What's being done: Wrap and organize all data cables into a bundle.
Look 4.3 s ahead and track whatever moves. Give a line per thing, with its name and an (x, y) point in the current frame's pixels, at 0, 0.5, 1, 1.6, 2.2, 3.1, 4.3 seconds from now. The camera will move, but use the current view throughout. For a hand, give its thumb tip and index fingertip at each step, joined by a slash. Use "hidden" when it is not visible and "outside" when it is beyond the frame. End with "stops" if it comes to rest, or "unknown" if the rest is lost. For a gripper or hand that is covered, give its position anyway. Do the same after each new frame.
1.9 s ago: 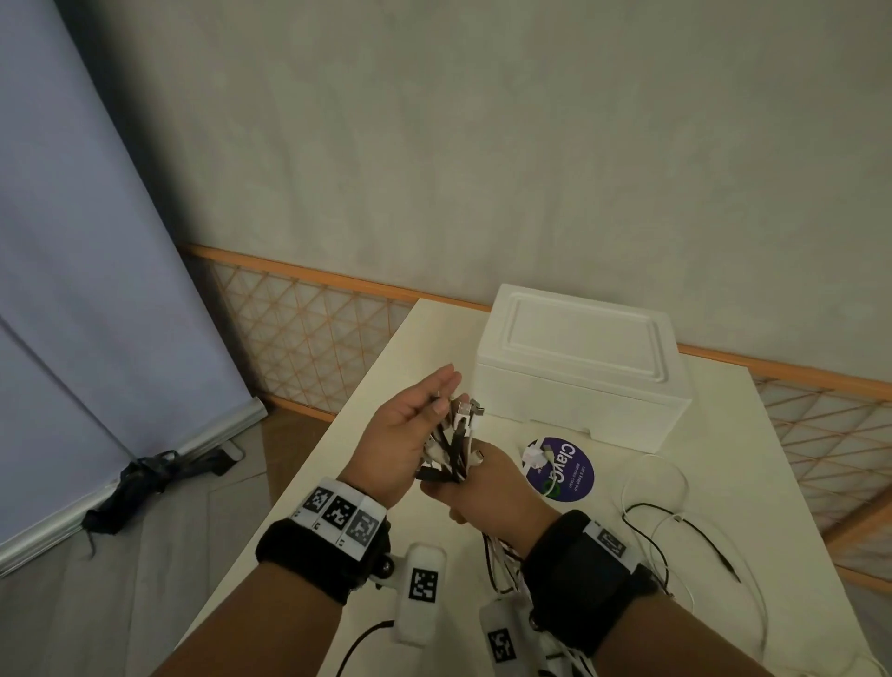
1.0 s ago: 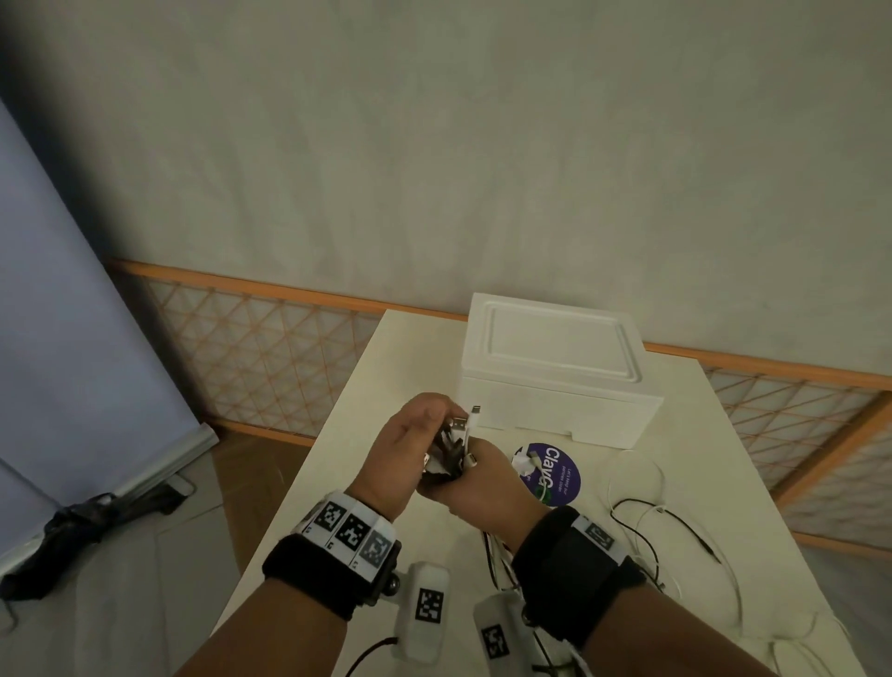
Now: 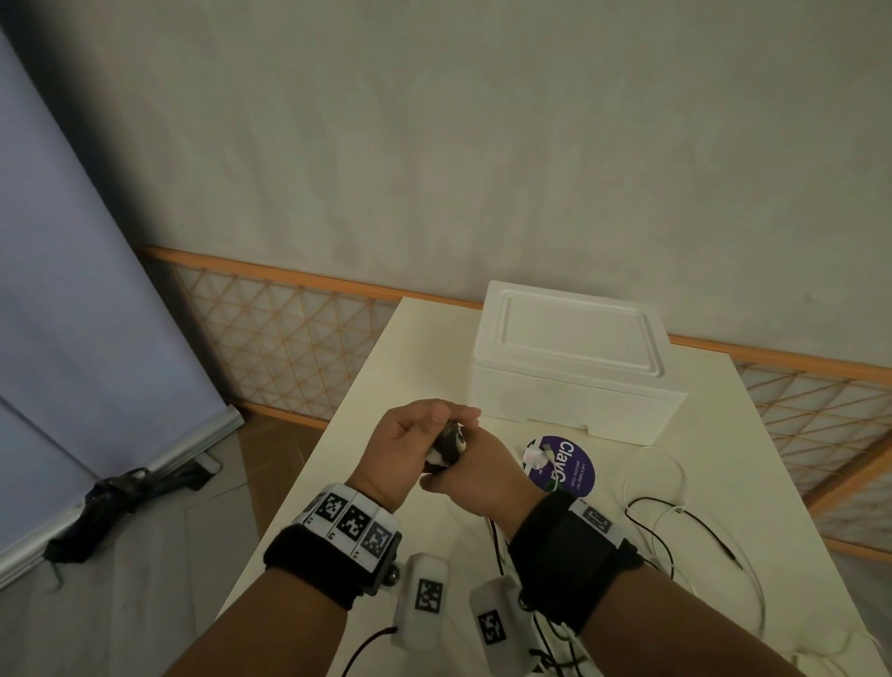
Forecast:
bunch of black and white data cables: (447, 445) (458, 452) (468, 429) (443, 418) (482, 475) (495, 467) (451, 456)
left hand: (454, 400)/(477, 411) (466, 416)/(480, 444) (451, 471)/(440, 392) (489, 414)/(492, 420) (347, 356)/(351, 409) (333, 342)/(340, 408) (455, 401)/(468, 429)
right hand: (425, 477)/(429, 456) (421, 464)/(413, 443) (426, 444)/(426, 442) (420, 461)/(445, 375) (611, 559)/(617, 522) (591, 583)/(594, 514) (448, 466)/(448, 438)

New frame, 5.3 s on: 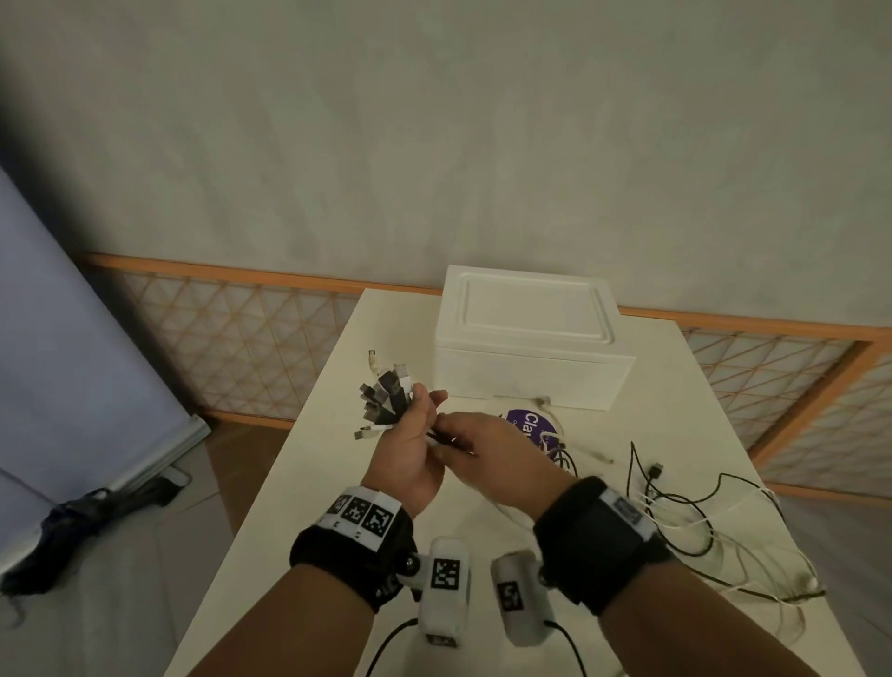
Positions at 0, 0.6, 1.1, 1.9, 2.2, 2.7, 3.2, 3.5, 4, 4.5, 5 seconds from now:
bunch of black and white data cables: (438, 437) (436, 462) (478, 480) (456, 481) (450, 489) (437, 477) (463, 502) (453, 494) (485, 521) (500, 486) (447, 452)
left hand: (422, 386)/(446, 400) (386, 390)/(410, 401) (339, 377)/(343, 418) (310, 391)/(316, 433) (265, 410)/(277, 437) (386, 394)/(386, 440) (262, 434)/(272, 473) (329, 418)/(340, 459) (273, 440)/(293, 478) (377, 419)/(405, 441) (469, 435)/(468, 422)
right hand: (434, 447)/(426, 442) (470, 468)/(458, 449) (571, 503)/(568, 487) (534, 488)/(540, 484) (609, 548)/(635, 518) (437, 506)/(434, 423) (628, 500)/(622, 494) (491, 473)/(495, 446) (643, 587)/(646, 565) (605, 482)/(594, 451) (444, 469)/(446, 441)

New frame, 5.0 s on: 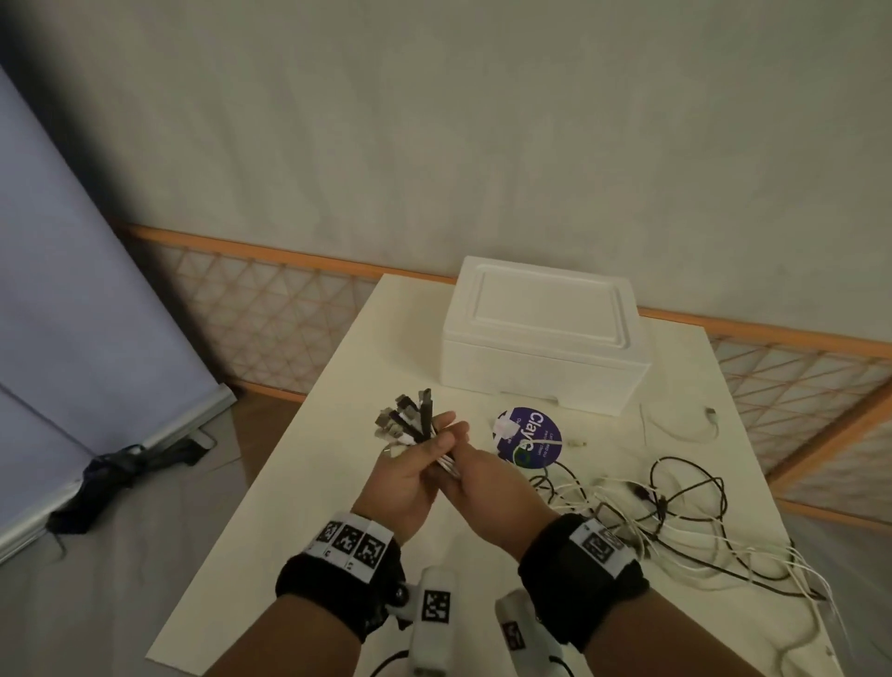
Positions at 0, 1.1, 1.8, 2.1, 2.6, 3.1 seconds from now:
bunch of black and white data cables: (435, 449) (425, 405) (429, 423) (430, 433) (437, 424) (439, 418)
left hand: (456, 435)/(459, 420) (443, 388)/(456, 382) (412, 365)/(445, 367) (448, 391)/(463, 396) (431, 403)/(425, 413) (422, 390)/(428, 404)
right hand: (430, 466)/(437, 437) (419, 429)/(417, 415) (420, 449)/(414, 447) (411, 431)/(408, 414) (401, 442)/(414, 426) (405, 432)/(419, 417)

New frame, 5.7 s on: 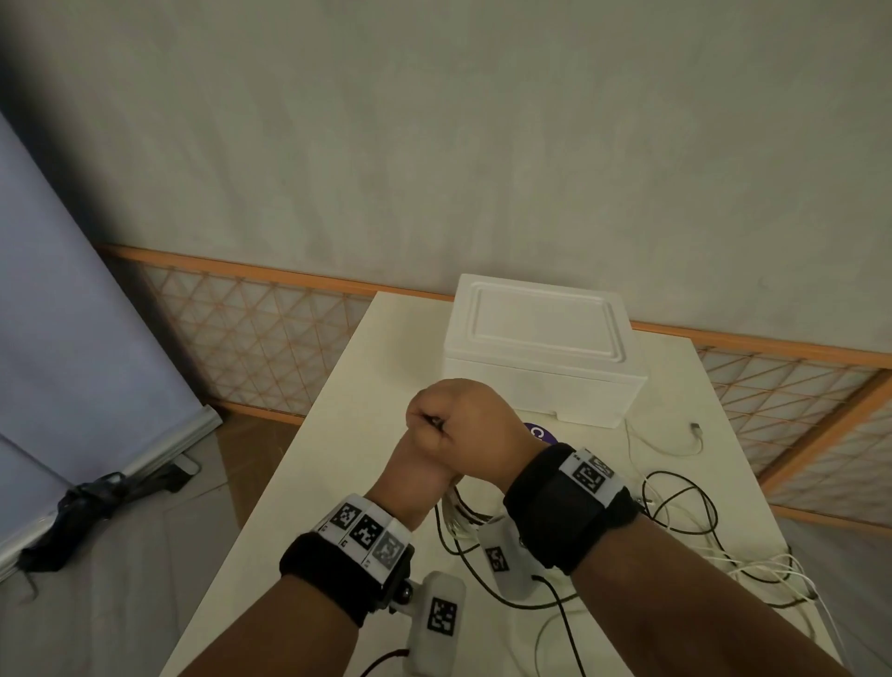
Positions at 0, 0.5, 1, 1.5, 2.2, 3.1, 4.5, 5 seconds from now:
bunch of black and white data cables: (460, 505) (425, 455) (447, 468) (439, 449) (457, 487) (476, 458) (456, 353) (431, 334)
left hand: (469, 437)/(470, 420) (416, 396)/(395, 407) (332, 374)/(313, 390) (449, 394)/(424, 414) (468, 512)/(491, 423) (518, 495)/(501, 529) (448, 333)/(457, 368) (373, 254)/(417, 246)
right hand: (414, 415)/(410, 425) (426, 483)/(452, 496) (549, 532)/(560, 534) (433, 471)/(432, 416) (467, 484)/(472, 486) (461, 443)/(473, 435) (502, 485)/(493, 483) (546, 488)/(556, 464)

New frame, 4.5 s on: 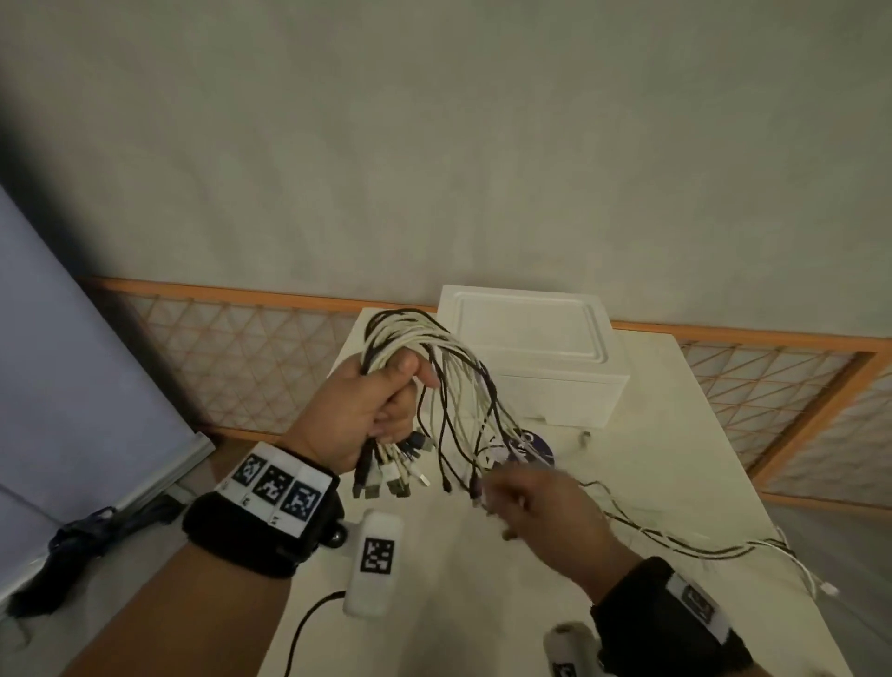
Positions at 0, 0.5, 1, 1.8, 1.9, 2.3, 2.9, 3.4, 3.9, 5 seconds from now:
bunch of black and white data cables: (432, 366) (408, 348) (368, 286) (392, 345) (407, 346) (355, 342) (401, 385) (378, 446) (408, 450) (376, 448)
left hand: (418, 347)/(430, 380) (340, 275)/(383, 265) (315, 206)/(361, 201) (420, 306)/(446, 329) (419, 316)/(452, 338) (331, 291)/(375, 288) (422, 398)/(432, 439) (417, 443)/(446, 375) (435, 475)/(482, 398) (403, 464)/(385, 402)
right hand: (487, 492)/(479, 492) (535, 493)/(544, 468) (592, 509)/(591, 460) (421, 332)/(394, 351) (389, 416)/(384, 436) (534, 572)/(513, 537) (398, 397)/(389, 352) (417, 451)/(404, 431) (395, 440)/(395, 415) (439, 502)/(439, 496)

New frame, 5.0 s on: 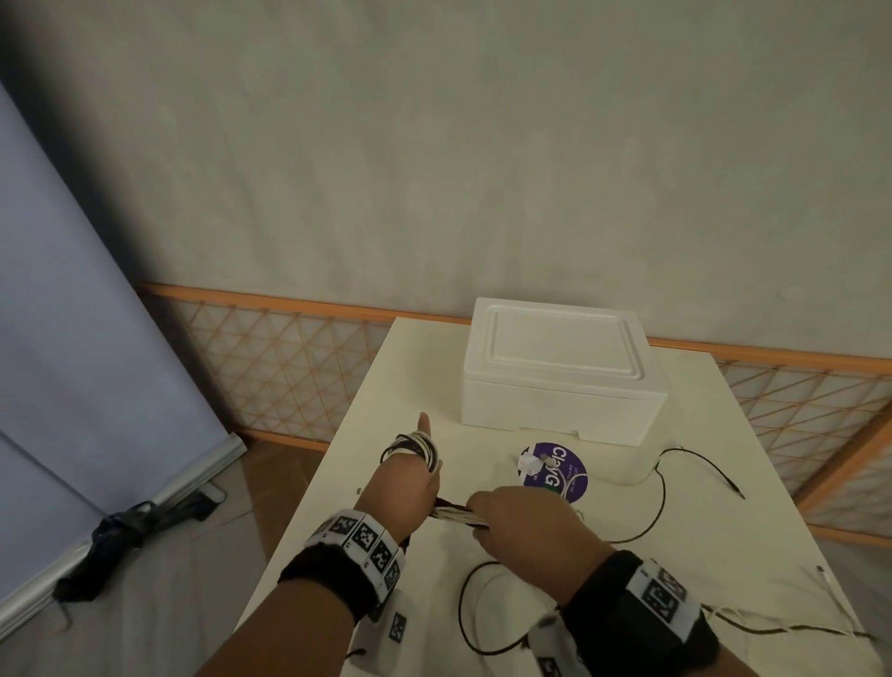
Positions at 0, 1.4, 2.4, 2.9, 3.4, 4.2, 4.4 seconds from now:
bunch of black and white data cables: (415, 455) (491, 496) (443, 463) (464, 461) (455, 465) (418, 462) (412, 469)
left hand: (439, 472)/(423, 410) (535, 539)/(541, 559) (479, 458)/(499, 411) (510, 476)/(509, 410) (497, 470)/(508, 421) (444, 475)/(435, 458) (448, 476)/(414, 431)
right hand: (479, 512)/(478, 505) (486, 429)/(495, 470) (490, 499)/(472, 482) unknown

